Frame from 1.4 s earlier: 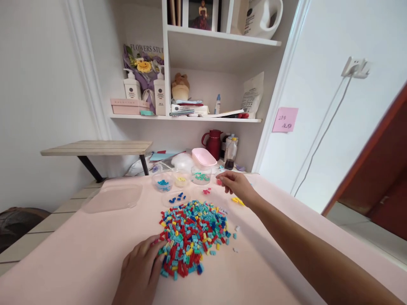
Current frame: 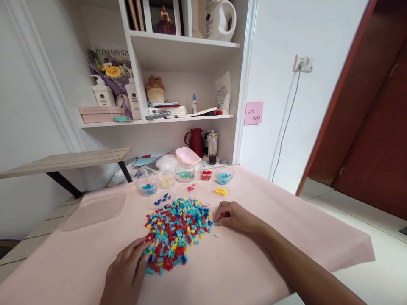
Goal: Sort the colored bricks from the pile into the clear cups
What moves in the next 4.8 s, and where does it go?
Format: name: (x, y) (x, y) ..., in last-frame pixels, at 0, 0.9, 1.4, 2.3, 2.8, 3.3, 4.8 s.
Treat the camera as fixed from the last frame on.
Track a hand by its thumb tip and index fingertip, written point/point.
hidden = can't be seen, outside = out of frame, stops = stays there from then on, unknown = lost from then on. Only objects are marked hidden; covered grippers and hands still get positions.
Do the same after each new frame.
light blue brick: (216, 224) (229, 168) hidden hidden hidden hidden hidden
light blue brick: hidden hidden (209, 223) (215, 224) (213, 224) (212, 224) (183, 215)
left hand: (145, 254)/(152, 244) (144, 255)/(152, 245) (144, 254)/(151, 246) (142, 254)/(152, 244) (140, 253)/(151, 245) (139, 251)/(144, 240) (139, 254)/(146, 247)
right hand: (218, 224)/(215, 223) (230, 167)/(228, 169) (210, 223)/(210, 222) (219, 227)/(212, 221) (216, 215)/(215, 218) (219, 228)/(211, 224) (184, 217)/(184, 218)

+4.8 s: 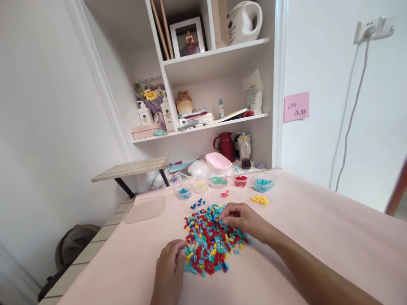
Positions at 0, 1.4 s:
light blue brick: (220, 220) (231, 205)
left hand: (183, 250)/(187, 245) (228, 212)/(233, 209)
right hand: (222, 222)/(222, 223) (233, 208)/(229, 210)

